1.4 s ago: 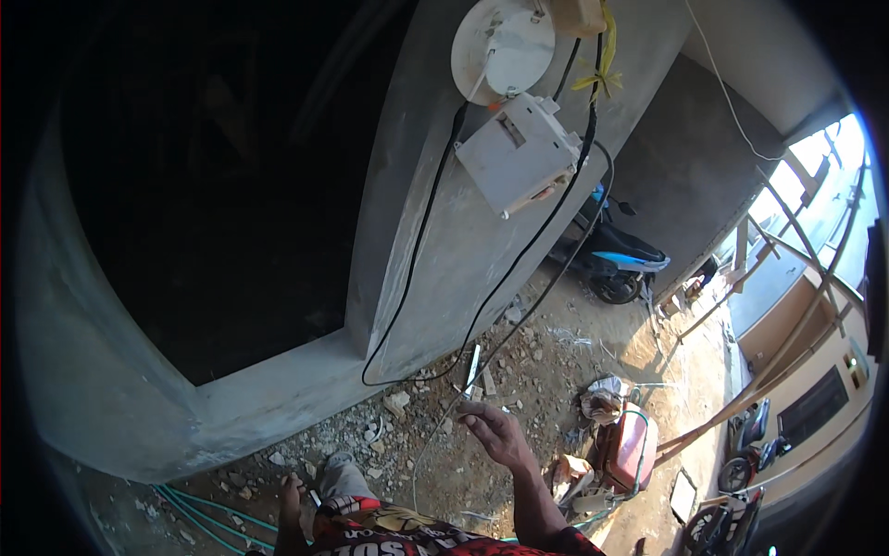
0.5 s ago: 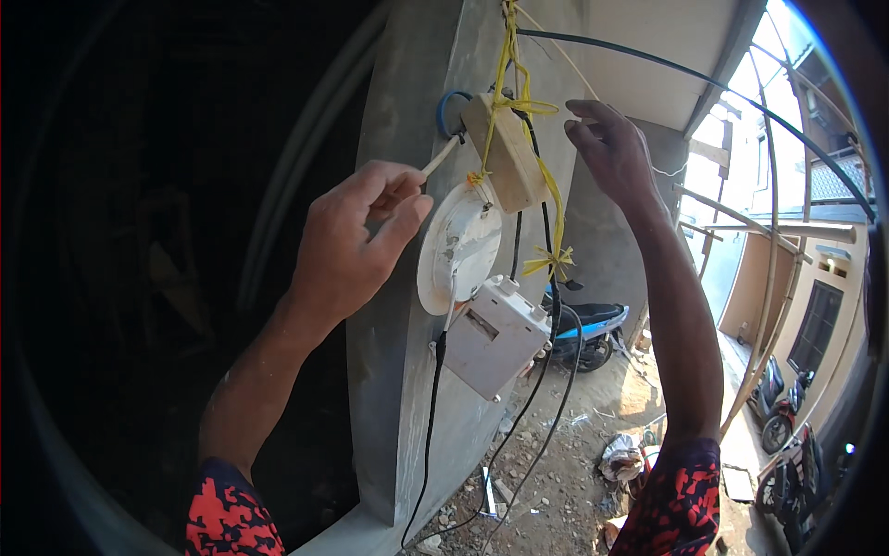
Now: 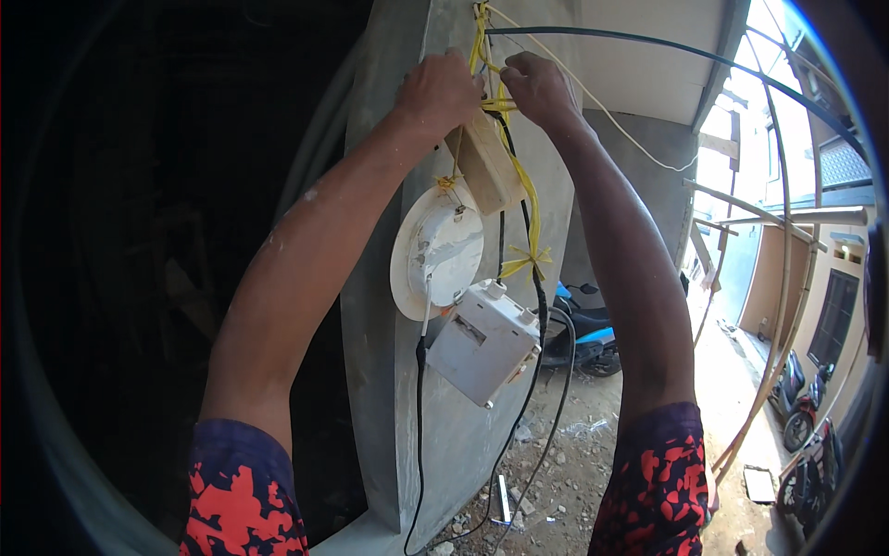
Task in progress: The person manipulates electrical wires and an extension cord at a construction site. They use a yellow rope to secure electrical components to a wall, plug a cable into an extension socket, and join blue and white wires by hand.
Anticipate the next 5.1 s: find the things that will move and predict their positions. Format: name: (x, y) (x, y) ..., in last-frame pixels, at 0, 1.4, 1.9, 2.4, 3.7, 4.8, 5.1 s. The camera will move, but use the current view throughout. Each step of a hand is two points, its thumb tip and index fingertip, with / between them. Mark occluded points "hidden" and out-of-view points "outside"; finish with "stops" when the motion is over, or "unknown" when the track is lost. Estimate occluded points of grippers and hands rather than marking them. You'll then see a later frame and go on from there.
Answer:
round white lamp with black cord: (438, 252) (379, 229) (369, 313) (364, 460) (374, 512) (457, 434) (484, 414)
yellow plastic rope: (497, 108) (440, 156) (406, 224) (356, 343) (381, 481) (422, 350) (437, 317)
beige extension socket block: (486, 163) (486, 163) (486, 163) (486, 163) (486, 163) (468, 161) (462, 157)
left hand: (481, 80)/(451, 75) outside unknown
right hand: (507, 72)/(512, 65) (626, 530)/(626, 529) (606, 536)/(605, 535) (551, 511)/(548, 507) (548, 179)/(551, 172) (498, 143)/(473, 146) (491, 151)/(463, 151)

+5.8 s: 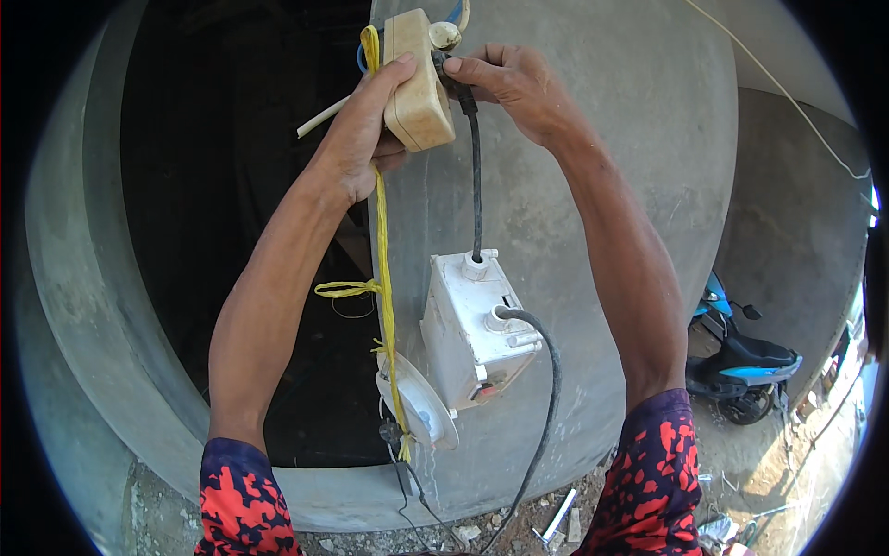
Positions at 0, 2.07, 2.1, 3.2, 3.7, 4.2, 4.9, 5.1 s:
round white lamp with black cord: (417, 400) (434, 458) (430, 463) (315, 302) (380, 255) (411, 226) stops
yellow plastic rope: (383, 271) (347, 417) (342, 423) (314, 164) (405, 129) (428, 108) (425, 100) (423, 102)
beige extension socket block: (415, 81) (414, 74) (414, 74) (490, 88) (514, 95) (516, 100) (512, 95) (509, 102)
blue wire with white sleeve: (356, 83) (356, 83) (356, 83) (356, 83) (430, 97) (437, 108) stops
left hand: (415, 61)/(427, 90) (282, 296)/(319, 308) (281, 298)/(317, 311) outside/(348, 2) outside outside outside outside
right hand: (453, 67)/(457, 73) (543, 501)/(551, 500) (546, 501)/(554, 501) outside outside outside outside outside

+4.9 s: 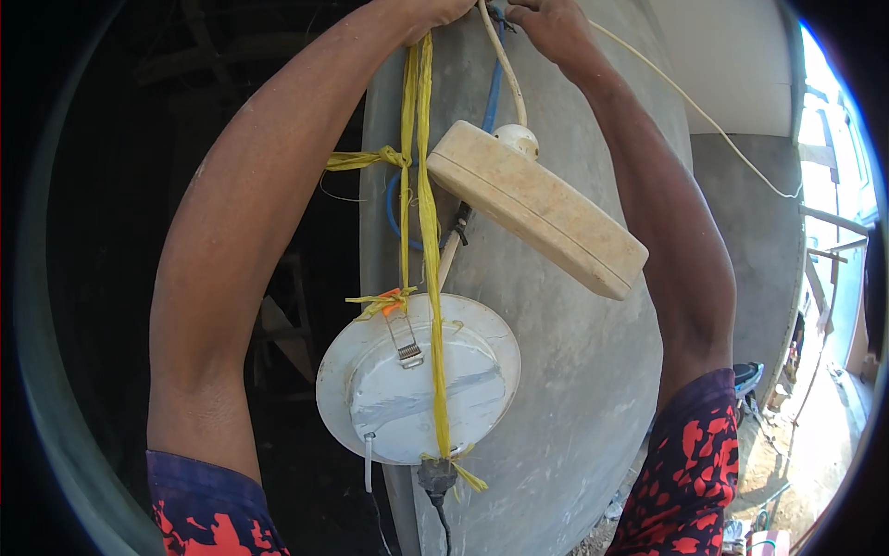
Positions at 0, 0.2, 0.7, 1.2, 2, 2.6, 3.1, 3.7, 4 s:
yellow plastic rope: (426, 208) (422, 209) (443, 210) (458, 209) (442, 203) (425, 212) (415, 204) (419, 200) (431, 206)
beige extension socket block: (539, 207) (535, 216) (578, 177) (586, 137) (578, 189) (537, 212) (542, 200) (541, 190) (557, 195)
blue wire with white sleeve: (460, 220) (460, 224) (484, 207) (481, 179) (478, 202) (460, 211) (462, 201) (460, 199) (470, 209)
left hand: outside outside outside/(470, 1) outside outside/(483, 1) (471, 4)/(457, 7) outside/(466, 9) outside outside
right hand: (520, 10)/(516, 4) (526, 6)/outside outside/(538, 5) outside outside (542, 1)/outside outside/(547, 1) outside outside

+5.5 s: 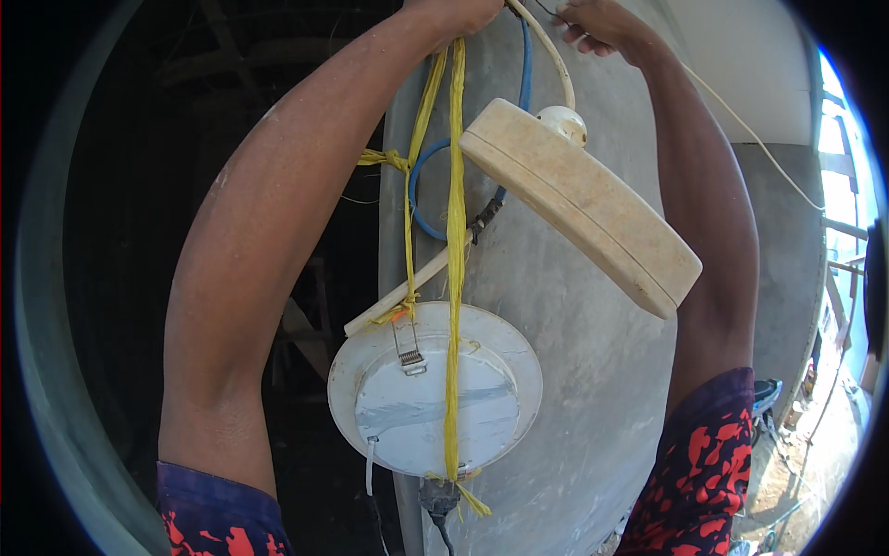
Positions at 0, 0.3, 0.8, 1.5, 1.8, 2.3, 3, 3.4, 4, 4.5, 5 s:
thin metal tie wire: (547, 11) (561, 23) (557, 13) (552, 17) (548, 15) (541, 11) (585, 47) (574, 28) (558, 3) stops
right hand: (564, 20)/(566, 32) (572, 31)/(575, 46) (580, 28)/(583, 37) (565, 25)/(571, 35) outside/(574, 6) (555, 34)/(559, 10) (555, 3)/(550, 11) (554, 7)/(571, 10) (569, 11)/(561, 20) (557, 16)/(550, 15) (566, 18)/(570, 13)

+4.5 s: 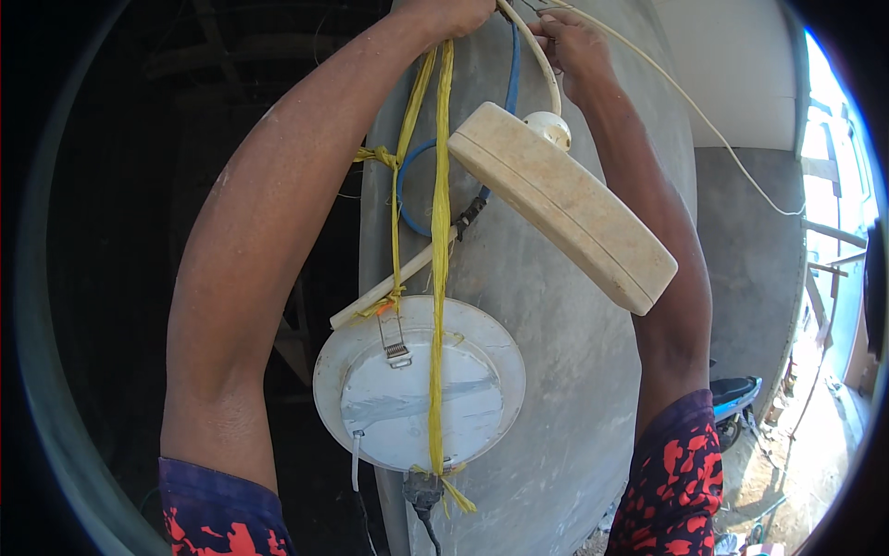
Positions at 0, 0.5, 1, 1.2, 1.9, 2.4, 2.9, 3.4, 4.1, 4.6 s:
yellow plastic rope: (440, 215) (444, 215) (445, 215) (439, 215) (443, 219) (461, 220) (454, 220) (453, 220) (456, 220) (460, 217)
thin metal tie wire: (536, 10) (544, 9) (552, 8) (555, 8) (566, 7) (569, 31) (554, 21) hidden hidden (544, 5)
right hand: (546, 18)/(538, 18) (554, 21)/(559, 16) outside outside outside (576, 1)/(572, 8) (548, 1)/outside outside/(560, 3) outside outside/(552, 4)

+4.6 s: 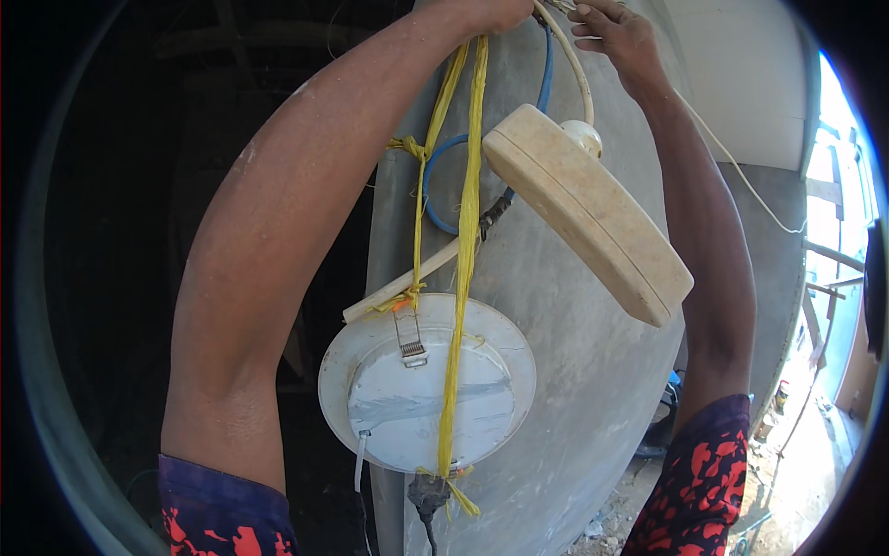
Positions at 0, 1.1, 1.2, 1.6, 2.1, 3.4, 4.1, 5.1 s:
yellow plastic rope: (469, 215) (455, 214) (453, 214) (454, 213) (443, 212) (448, 221) (459, 225) (483, 196)
beige extension socket block: (589, 211) (578, 212) (577, 213) (576, 213) (569, 214) (570, 205) (598, 200) (649, 172)
blue wire with white sleeve: (496, 211) (486, 213) (485, 212) (485, 212) (479, 213) (489, 221) (501, 223) (528, 199)
thin metal tie wire: (564, 7) outside outside (547, 9) (565, 49) (574, 66) (577, 73) hidden
left hand: outside outside/(513, 4) outside/(508, 0) outside/(507, 1) outside/(502, 3) (516, 10)/(505, 3) outside outside
right hand: (572, 2)/(571, 7) (559, 6)/outside (558, 5)/outside (564, 2)/outside (551, 2)/(563, 12) outside/(533, 0) outside outside

